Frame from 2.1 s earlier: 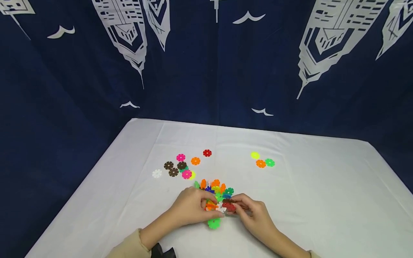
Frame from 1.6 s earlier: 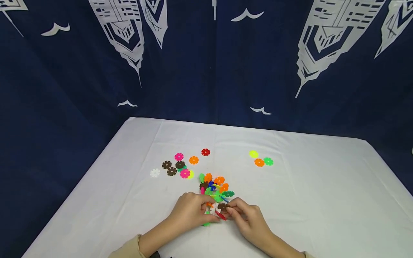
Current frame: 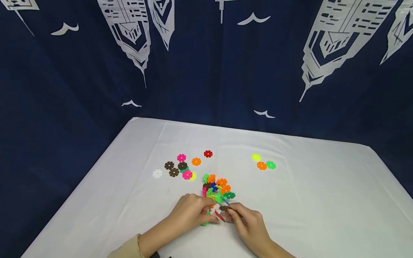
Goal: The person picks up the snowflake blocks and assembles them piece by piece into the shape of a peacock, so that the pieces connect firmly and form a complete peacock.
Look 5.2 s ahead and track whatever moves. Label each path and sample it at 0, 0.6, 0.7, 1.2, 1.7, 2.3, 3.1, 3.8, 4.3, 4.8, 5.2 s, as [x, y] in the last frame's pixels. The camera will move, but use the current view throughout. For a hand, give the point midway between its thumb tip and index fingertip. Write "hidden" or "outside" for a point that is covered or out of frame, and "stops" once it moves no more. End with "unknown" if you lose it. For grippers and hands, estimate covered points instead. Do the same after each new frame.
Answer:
multicolored snowflake block assembly: [217, 195] [217, 196] [217, 196] [209, 193] [210, 190] [219, 192] [224, 195] stops
light green snowflake block: [271, 165] [271, 165] [271, 165] [271, 165] [272, 166] [258, 190] [239, 200] stops
brown snowflake block: [225, 208] [222, 211] [222, 211] [221, 199] [223, 195] [229, 191] [228, 189] [228, 188] [228, 188] [230, 190] [231, 191]
left hand: [221, 215] [222, 220] [222, 220] [220, 211] [216, 200] [222, 197] [226, 200] [227, 199] stops
right hand: [231, 211] [229, 212] [229, 212] [260, 177] [276, 166] [263, 194] [245, 204] stops

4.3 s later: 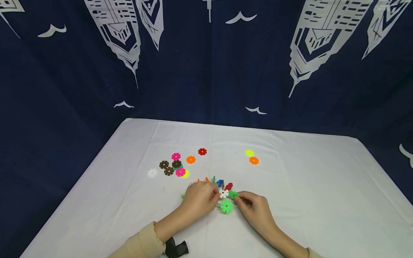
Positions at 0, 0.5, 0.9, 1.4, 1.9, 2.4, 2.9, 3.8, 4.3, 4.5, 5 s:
orange snowflake block: [254, 161] [254, 161] [254, 161] [254, 161] [254, 161] [254, 161] [254, 161] [255, 170] [256, 175] [251, 191] [234, 203]
left hand: [222, 196] [223, 196] [224, 196] [223, 194] [224, 197] [224, 198] [224, 198] [221, 205] [223, 211] [225, 208] [226, 209]

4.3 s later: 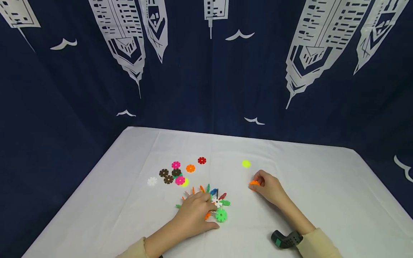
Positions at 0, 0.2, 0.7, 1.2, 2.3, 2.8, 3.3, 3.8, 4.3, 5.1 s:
orange snowflake block: [254, 183] [250, 199] [232, 210] [228, 211] [226, 212] [223, 214] [225, 210] stops
neon yellow snowflake block: [246, 163] [246, 163] [246, 163] [246, 163] [246, 163] [246, 163] [246, 162] [249, 173] [227, 215] [225, 213]
right hand: [256, 185] [252, 200] [235, 212] [232, 212] [229, 215] [231, 216] [253, 163] [252, 175] [234, 217] [230, 216]

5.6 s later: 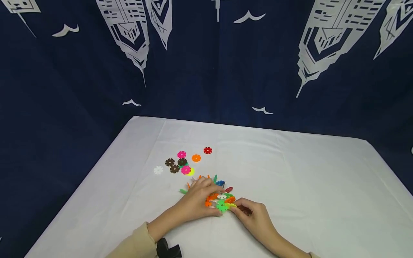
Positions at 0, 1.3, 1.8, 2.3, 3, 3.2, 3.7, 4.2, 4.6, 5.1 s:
multicolored snowflake block assembly: [217, 193] [218, 181] [244, 163] [252, 158] stops
light green snowflake block: [230, 196] [237, 188] [263, 169] [268, 163] stops
orange snowflake block: [230, 200] [238, 195] [263, 175] [268, 168] stops
neon yellow snowflake block: [230, 206] [236, 202] [261, 181] [267, 173] stops
pink snowflake block: [186, 170] [186, 170] [186, 170] [186, 170] [186, 170] [186, 170] [186, 171] [195, 175] [215, 180] [228, 191]
brown snowflake block: [170, 162] [170, 162] [170, 162] [170, 162] [170, 162] [170, 162] [169, 162] [166, 164] [165, 165] [212, 186]
brown snowflake block: hidden [233, 175] [259, 159] hidden hidden hidden hidden hidden hidden hidden
left hand: [225, 202] [218, 190] [243, 170] [250, 162] unknown
right hand: [235, 209] [258, 183] [285, 172] [288, 172] [252, 174] [225, 168] [192, 168] [201, 174] [223, 179] [234, 190]

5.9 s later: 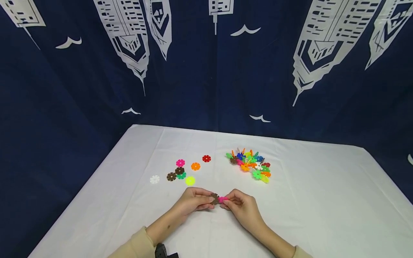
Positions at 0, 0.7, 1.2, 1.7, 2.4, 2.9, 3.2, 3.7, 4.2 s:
pink snowflake block: [223, 200] [227, 194] [229, 192] [232, 198] [229, 198] [229, 199] [230, 199] [229, 191] [231, 193]
brown snowflake block: [215, 199] [218, 194] [220, 195] [223, 198] [222, 202] [223, 204] [223, 205] [222, 194] [223, 197]
brown snowflake block: [171, 176] [171, 176] [172, 176] [198, 184] [215, 201] [216, 202] [217, 203] [215, 193] [217, 197]
left hand: [218, 197] [201, 181] [176, 175] [200, 183] [217, 201] [219, 204] [220, 204] [216, 194] [218, 198]
right hand: [228, 202] [230, 198] [232, 194] [229, 196] [226, 199] [227, 200] [227, 199] [230, 197] [230, 202]

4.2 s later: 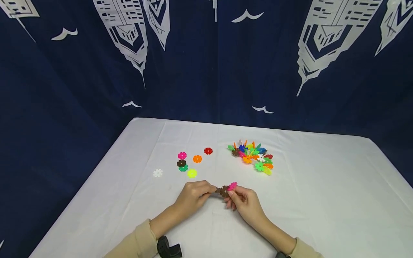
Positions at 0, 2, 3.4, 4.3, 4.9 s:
pink snowflake block: [232, 186] [236, 182] [232, 184] [229, 188] [235, 178]
brown snowflake block: [225, 191] [226, 185] [224, 187] [222, 192] [232, 182]
brown snowflake block: [218, 191] [225, 194] [223, 197] [224, 199] [237, 190]
white snowflake block: [158, 173] [158, 175] [215, 189] [215, 192] [226, 187]
left hand: [220, 191] [162, 175] [219, 185] [221, 189] [193, 166]
right hand: [231, 195] [234, 188] [232, 191] [229, 193] [240, 183]

